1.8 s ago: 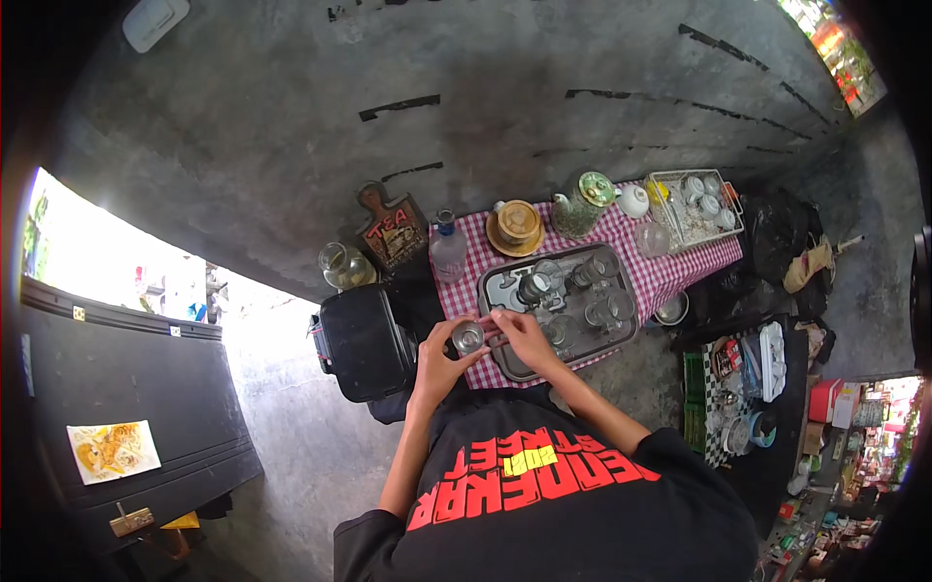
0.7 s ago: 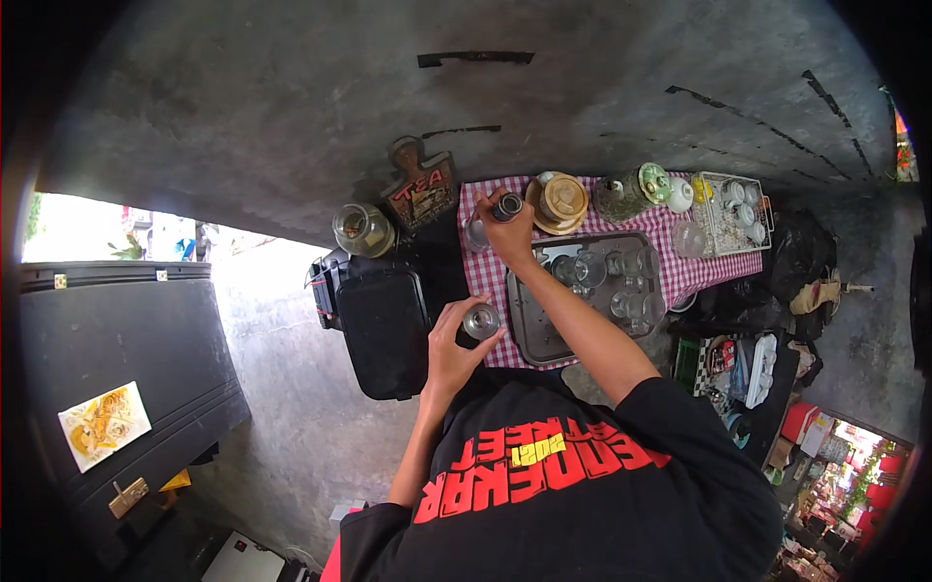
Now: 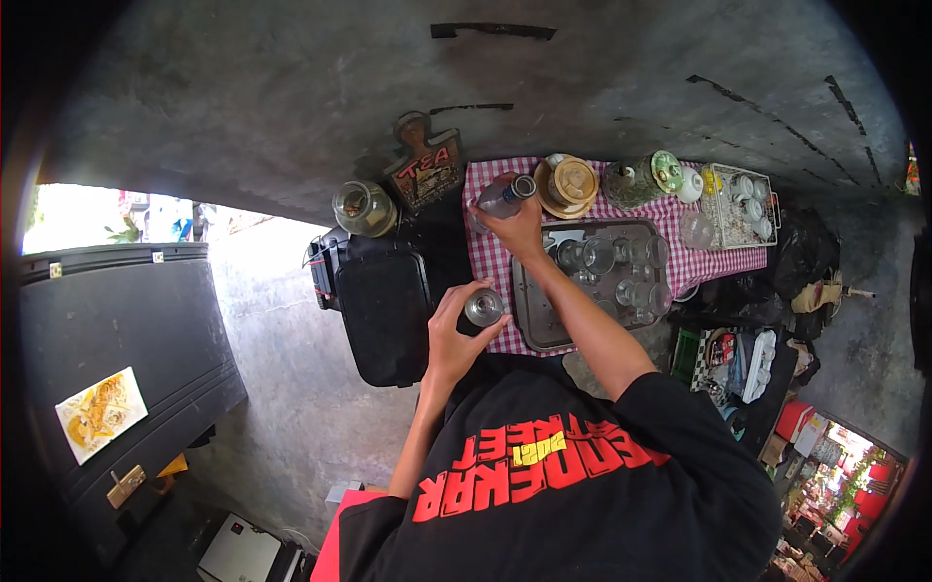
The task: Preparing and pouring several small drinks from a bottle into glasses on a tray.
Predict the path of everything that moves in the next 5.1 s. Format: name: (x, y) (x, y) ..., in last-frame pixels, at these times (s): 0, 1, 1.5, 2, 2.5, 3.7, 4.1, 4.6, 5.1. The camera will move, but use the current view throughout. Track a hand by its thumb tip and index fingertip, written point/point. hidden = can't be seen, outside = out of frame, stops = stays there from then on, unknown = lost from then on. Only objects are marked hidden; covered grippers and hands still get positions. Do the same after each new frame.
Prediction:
frosted glass bottle with blue neck: (494, 205) (495, 206) (501, 197) (622, 344) (590, 372) (598, 415) (598, 432) (610, 438) (614, 437)
small clear shot glass: (484, 307) (489, 305) (489, 302) (480, 300) (500, 314) (558, 369) (582, 381) (595, 384) (597, 382)
left hand: (505, 318)/(488, 285) (508, 317)/(491, 285) (507, 314)/(490, 280) (502, 309)/(485, 277) (520, 325)/(508, 292) (554, 382)/(574, 358) (578, 393)/(600, 374) (587, 393)/(612, 376) (589, 394)/(614, 375)
right hand: (474, 211)/(500, 186) (486, 174)/(494, 193) (496, 149)/(503, 165) (646, 317)/(664, 354) (568, 382)/(581, 389) (560, 383)/(567, 382) (576, 397)/(578, 396) (585, 399)/(586, 399) (591, 404)/(590, 400)

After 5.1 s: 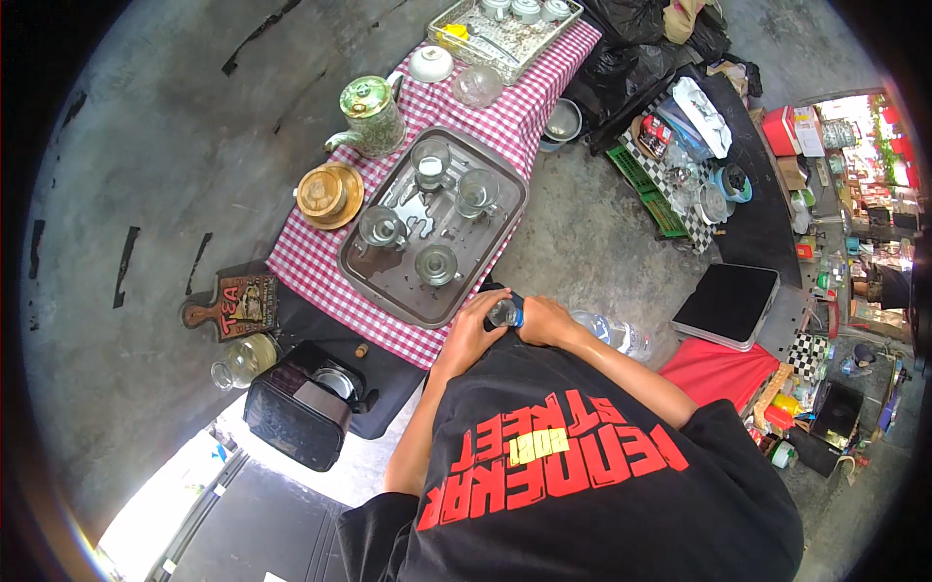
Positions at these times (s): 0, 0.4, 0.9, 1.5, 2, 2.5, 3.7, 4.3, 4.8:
frosted glass bottle with blue neck: (590, 327) (589, 328) (595, 332) (604, 338) (606, 344) (598, 340) (458, 313) (325, 298) (276, 280)
small clear shot glass: (499, 313) (499, 313) (499, 316) (507, 316) (508, 316) (505, 316) (397, 374) (386, 384) (388, 380)
left hand: (504, 328)/(508, 292) (504, 328)/(506, 294) (503, 331)/(508, 296) (509, 331)/(515, 297) (510, 333)/(517, 298) (508, 333)/(513, 296) (418, 373)/(390, 355) (409, 381)/(378, 364) (409, 379)/(379, 361)
right hand: (528, 326)/(529, 321) (527, 328)/(528, 320) (524, 329)/(528, 322) (533, 330)/(536, 326) (532, 332)/(536, 328) (527, 332)/(535, 327) (428, 342)/(451, 330) (286, 304)/(308, 299) (237, 282)/(255, 283)

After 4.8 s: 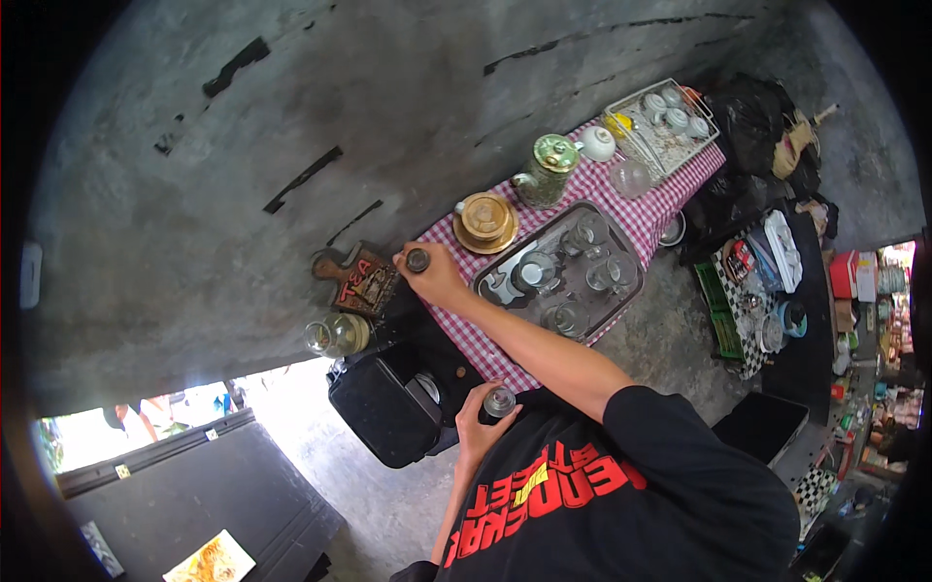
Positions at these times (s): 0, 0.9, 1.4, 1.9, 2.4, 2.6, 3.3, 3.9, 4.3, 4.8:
small clear shot glass: (498, 403) (503, 386) (566, 335) (569, 283) (557, 257) (553, 254) (544, 249) (543, 247) (560, 267) (564, 270)
left hand: (517, 408)/(497, 383) (522, 394)/(505, 371) (579, 348)/(569, 317) (591, 298)/(577, 258) (541, 294)/(536, 280) (538, 297)/(533, 286) (534, 306)/(522, 288) (535, 304)/(522, 286) (533, 308)/(521, 291) (544, 317)/(532, 301)
right hand: (396, 258)/(410, 267) (461, 318)/(451, 291) (577, 329)/(567, 306) (583, 272)/(566, 260) (561, 253)/(556, 244) (555, 251)/(553, 239) (540, 253)/(545, 230) (538, 246)/(542, 232) (555, 267)/(553, 255) (557, 275)/(557, 260)

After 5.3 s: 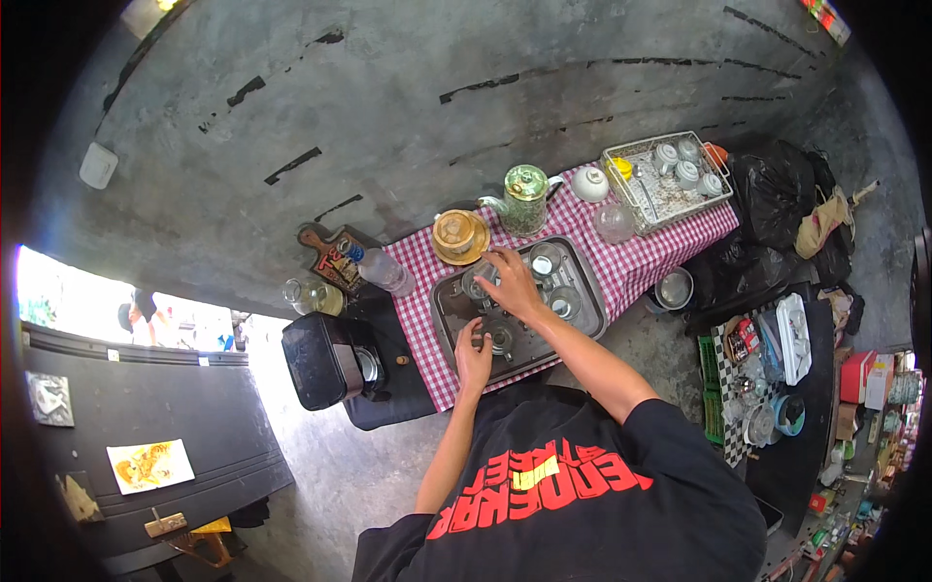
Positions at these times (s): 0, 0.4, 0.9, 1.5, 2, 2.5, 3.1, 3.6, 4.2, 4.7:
small clear shot glass: (486, 274) (472, 267) (468, 275) (472, 265) (493, 296) (472, 342) (426, 357) (401, 354) (394, 356) (389, 351)
left hand: (488, 335)/(479, 318) (480, 332)/(470, 314) (478, 334)/(467, 317) (477, 333)/(467, 316) (500, 313)/(474, 286) (489, 341)/(471, 326) (443, 357)/(433, 350) (418, 350)/(409, 345) (411, 352)/(402, 346) (405, 347)/(396, 340)
right hand: (479, 278)/(486, 253) (468, 279)/(467, 250) (464, 286)/(461, 261) (465, 282)/(465, 256) (504, 277)/(487, 287) (477, 317)/(477, 322) (389, 254)/(390, 240) (353, 261)/(361, 249) (364, 267)/(372, 262) (359, 258)/(371, 264)

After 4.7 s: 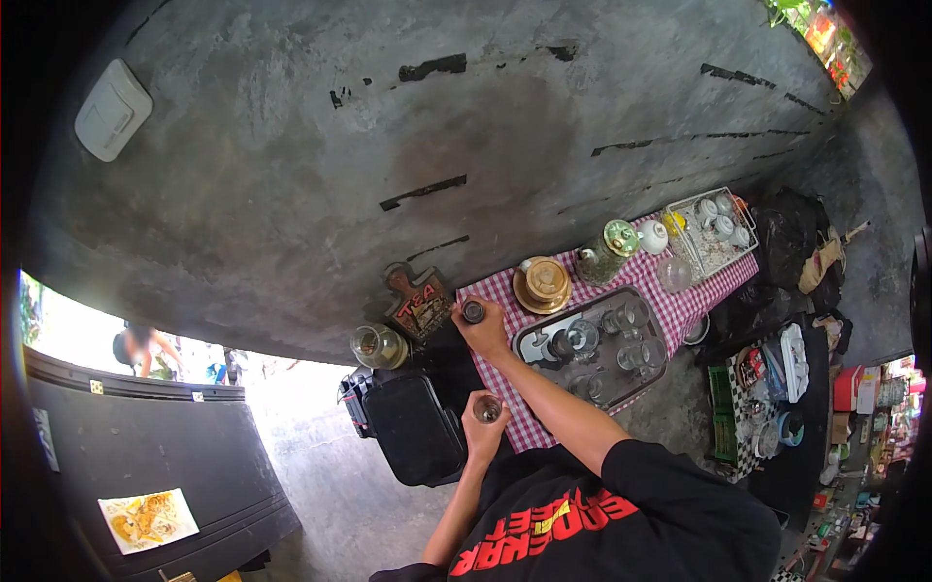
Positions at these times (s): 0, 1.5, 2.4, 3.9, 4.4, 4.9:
frosted glass bottle with blue neck: (476, 324) (727, 392) (702, 437) (707, 465) (712, 470) (715, 471)
small clear shot glass: (488, 409) (515, 407) (660, 429) (661, 447) stops
left hand: (507, 404)/(495, 397) (537, 400)/(525, 394) (674, 430)/(668, 419) (662, 456)/(671, 441) stops
right hand: (454, 307)/(465, 313) (761, 369)/(768, 392) (696, 426)/(698, 430) (677, 460)/(678, 453) stops

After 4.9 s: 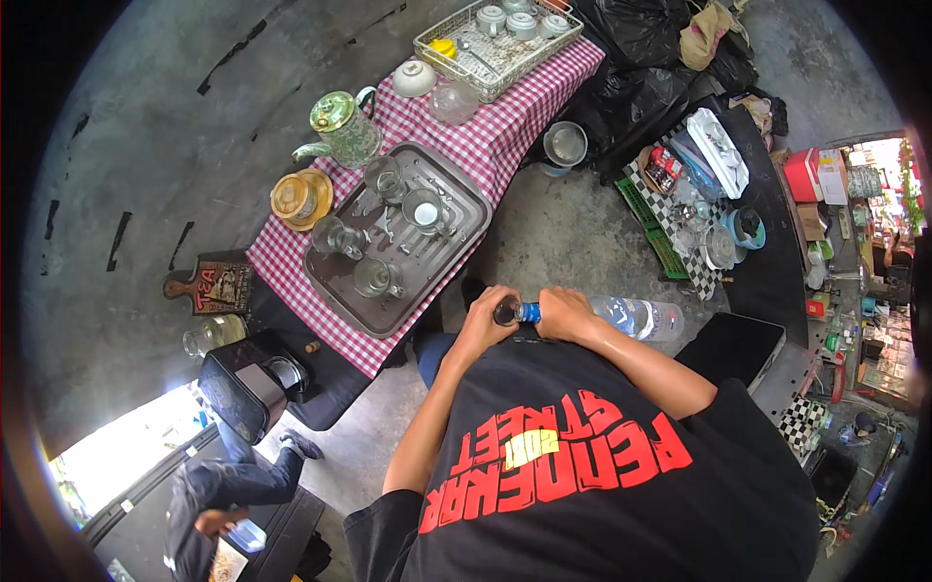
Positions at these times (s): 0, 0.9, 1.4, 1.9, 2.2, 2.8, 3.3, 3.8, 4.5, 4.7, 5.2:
frosted glass bottle with blue neck: (619, 317) (619, 314) (601, 293) (572, 256) (555, 231) (542, 211) (538, 204) (536, 200) (535, 197) (535, 200) (541, 207)
small clear shot glass: (505, 310) (501, 307) (488, 301) (456, 290) (440, 288) (433, 284) (433, 284) (430, 279) stops
left hand: (513, 322)/(516, 300) (510, 319)/(512, 295) (502, 314)/(499, 290) (475, 302)/(463, 276) (460, 296)/(446, 273) (454, 287)/(438, 269) stops
right hand: (545, 322)/(550, 312) (542, 317)/(545, 307) (527, 309)/(526, 298) (494, 288)/(496, 274) (482, 276)/(478, 267) (470, 270)/(467, 257) (470, 266)/(465, 255) (468, 267)/(461, 253) (470, 264)/(463, 250) (467, 263)/(460, 249) (472, 265)/(466, 254)

